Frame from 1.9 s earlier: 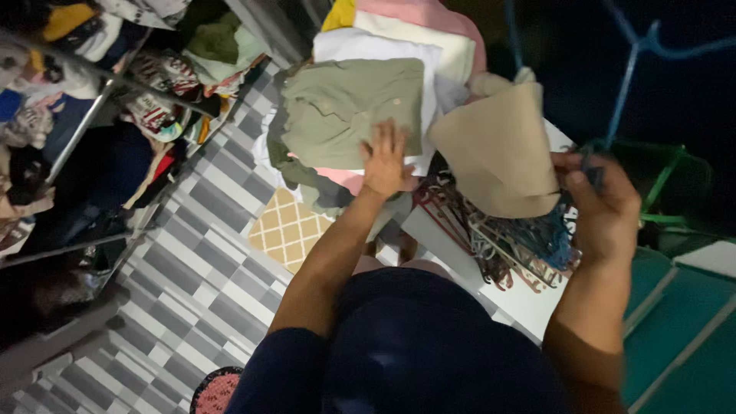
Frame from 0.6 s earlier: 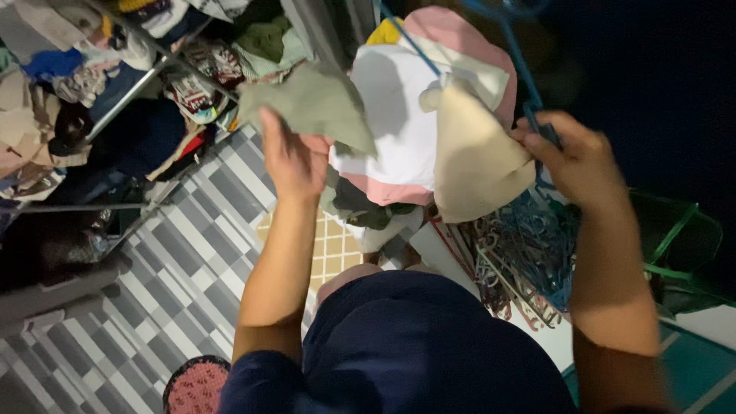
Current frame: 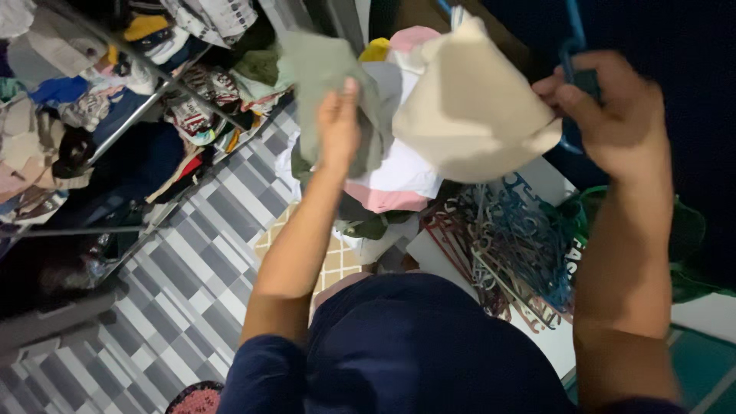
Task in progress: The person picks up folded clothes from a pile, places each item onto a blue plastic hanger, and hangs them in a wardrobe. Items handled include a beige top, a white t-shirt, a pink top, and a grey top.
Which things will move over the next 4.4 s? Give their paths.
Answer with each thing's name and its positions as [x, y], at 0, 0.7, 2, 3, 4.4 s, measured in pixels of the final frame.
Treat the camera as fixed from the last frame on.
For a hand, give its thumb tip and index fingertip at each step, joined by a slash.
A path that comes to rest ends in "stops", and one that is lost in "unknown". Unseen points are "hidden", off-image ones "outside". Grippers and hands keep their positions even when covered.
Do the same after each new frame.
blue plastic hanger: [573, 29] [541, 47] [613, 45] [423, 58] [419, 65]
beige top: [474, 109] [512, 152] [458, 97] [355, 162] [302, 185]
grey-green buttoned top: [331, 98] [382, 115] stops
left hand: [345, 86]/[349, 114] [497, 135]/[493, 139] [391, 158]/[419, 156] [352, 165]/[365, 148] [253, 210]/[229, 153]
right hand: [562, 82]/[564, 76] [557, 135]/[563, 119] [601, 97]/[596, 83] [450, 94]/[466, 64] [356, 168]/[343, 163]

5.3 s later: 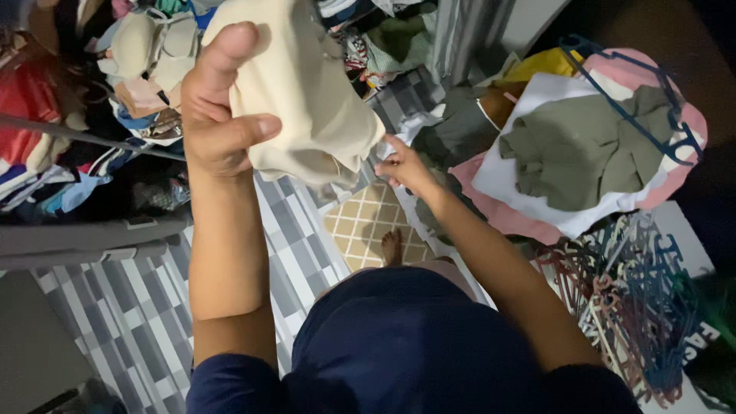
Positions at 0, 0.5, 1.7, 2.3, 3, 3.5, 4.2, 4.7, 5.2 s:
blue plastic hanger: [633, 99] [633, 99] [633, 99] [633, 99] [633, 99] [633, 99] [633, 99] [633, 99] [622, 83]
beige top: [301, 98] [301, 99] [320, 117] [413, 130] [510, 172] [497, 165] [578, 154] [681, 108] [499, 177]
left hand: [272, 134]/[250, 47] [192, 56]/outside [286, 103]/[269, 34] [411, 156]/[410, 140] [485, 169]/[485, 145] [507, 152]/[519, 141] [493, 163]/[488, 150] [481, 183]/[488, 174] [467, 132]/[497, 135]
right hand: [375, 171]/[379, 141] [430, 77]/[423, 71] [411, 121]/[361, 118] [414, 226]/[405, 228] [613, 211]/[586, 211] [602, 253]/[594, 260] [701, 68]/[706, 57] outside [648, 119]/[676, 111]

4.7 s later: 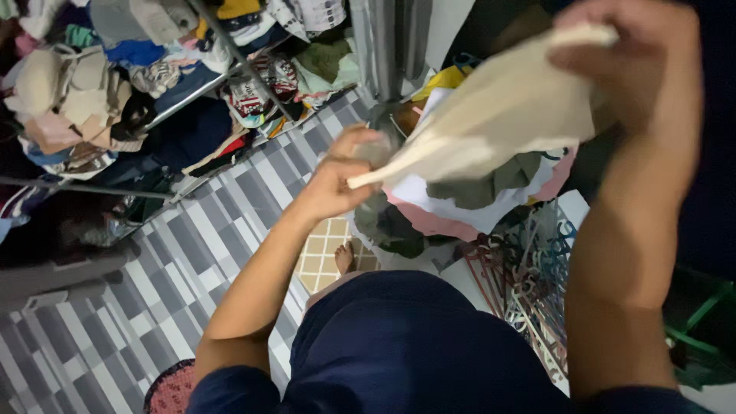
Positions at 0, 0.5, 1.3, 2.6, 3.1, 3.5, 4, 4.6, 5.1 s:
blue plastic hanger: [462, 64] [506, 94] [383, 49] [376, 38] [416, 26] [476, 33] [536, 69] outside outside
beige top: [500, 115] [393, 184] [446, 151] [400, 132] [425, 173] [488, 148] [524, 174] [654, 225] [633, 230]
grey-green buttoned top: [489, 184] [489, 184] [489, 184] [489, 184] [489, 184] [489, 184] [489, 184] [489, 184] [564, 130]
left hand: [370, 191]/[372, 183] [355, 146]/[389, 146] [392, 128]/[426, 129] [401, 149]/[402, 114] [464, 137]/[456, 136] [442, 98]/[448, 77] [493, 123]/[492, 109] [439, 128]/[429, 104] [452, 173]/[450, 139]
right hand: [556, 58]/[568, 31] [533, 123]/[554, 115] [497, 122]/[499, 109] [461, 137]/[456, 101] [478, 134]/[476, 135] [537, 156]/[531, 152] [575, 198]/[567, 191] outside [703, 302]/[702, 303]

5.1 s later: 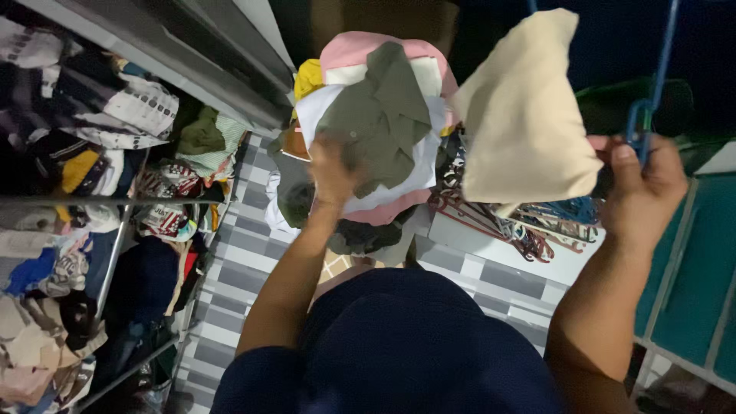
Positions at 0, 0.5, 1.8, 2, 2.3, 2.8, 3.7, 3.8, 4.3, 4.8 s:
blue plastic hanger: [665, 52] [645, 28] [599, 7] [606, 2] [597, 9] outside [460, 21] [514, 92] [232, 61] outside
beige top: [527, 121] [499, 116] [492, 104] [504, 102] [502, 105] [497, 97] [473, 125] [492, 139] [442, 172] [451, 140]
grey-green buttoned top: [374, 124] [350, 127] [339, 121] [345, 142] [354, 140] [360, 139] [290, 177] [359, 155] [366, 129] [352, 207]
left hand: [364, 164]/[340, 139] [297, 141]/[312, 129] [355, 133]/[356, 117] [403, 191]/[402, 161] [395, 184]/[401, 154] [339, 141]/[357, 136] [268, 191]/[283, 132] [285, 141]/[291, 90] [319, 63]/[307, 18] [340, 115]/[323, 75]
right hand: [620, 146]/[620, 146] [609, 130]/[607, 125] [588, 107]/[586, 103] [595, 105]/[593, 102] [589, 108]/[587, 103] [592, 90]/[589, 88] [508, 96]/[500, 87] [495, 106]/[478, 86] [460, 128]/[446, 109] [480, 87]/[474, 82]

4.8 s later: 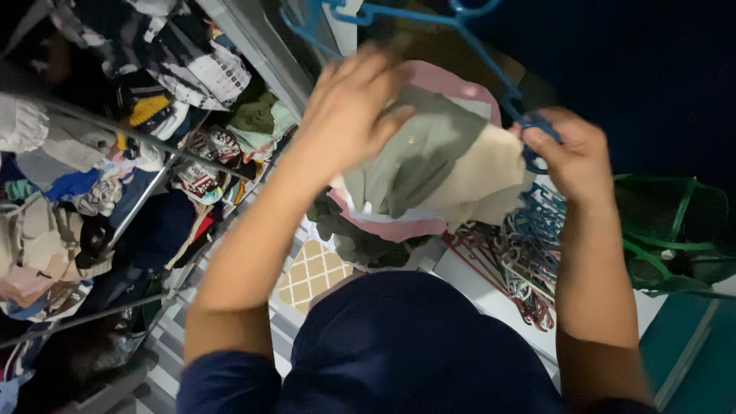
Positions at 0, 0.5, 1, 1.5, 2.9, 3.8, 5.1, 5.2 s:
blue plastic hanger: [437, 23] [536, 41] [520, 28] [453, 29] [437, 45] [350, 80] outside outside
beige top: [485, 173] [525, 162] [517, 170] [511, 183] [458, 182] [428, 199] outside outside
grey-green buttoned top: [416, 149] [432, 104] [428, 125] [431, 134] [372, 141] [305, 119] [701, 399] outside
left hand: [395, 120]/[393, 81] [386, 129]/[362, 103] [392, 146]/[391, 112] [426, 174]/[435, 155] [396, 148]/[381, 108] [433, 176]/[441, 163] outside outside
right hand: [525, 132]/[521, 128] [583, 128]/[579, 116] [569, 122]/[566, 110] [554, 138]/[551, 122] [518, 172]/[514, 164] [450, 168]/[457, 154] outside outside

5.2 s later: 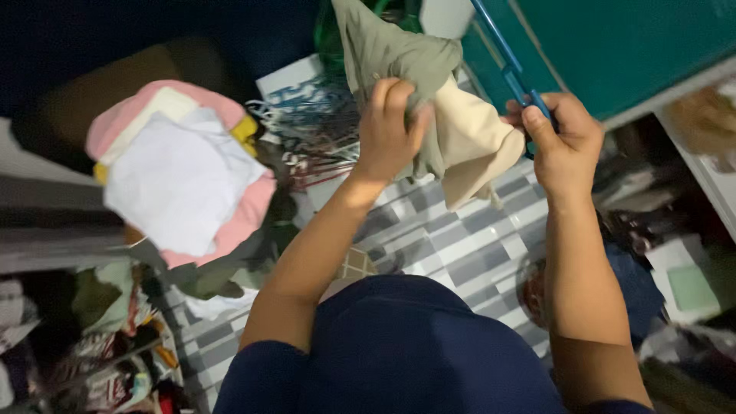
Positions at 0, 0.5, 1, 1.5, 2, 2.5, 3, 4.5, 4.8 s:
blue plastic hanger: [492, 32] [604, 27] outside outside outside outside outside outside outside
beige top: [474, 144] [573, 165] [613, 103] [580, 66] outside outside [524, 20] outside outside
grey-green buttoned top: [397, 71] [507, 95] [536, 5] outside outside outside outside outside outside
teal wardrobe door: [627, 40] [627, 40] [627, 40] [627, 40] [627, 40] outside outside outside outside
left hand: [419, 109]/[409, 87] [514, 146]/[513, 126] outside [572, 39]/[589, 8] outside outside outside outside outside
right hand: [529, 110]/[527, 107] [649, 147]/[646, 143] [692, 94]/[685, 100] [640, 52]/[638, 50] [592, 18]/outside outside outside outside outside

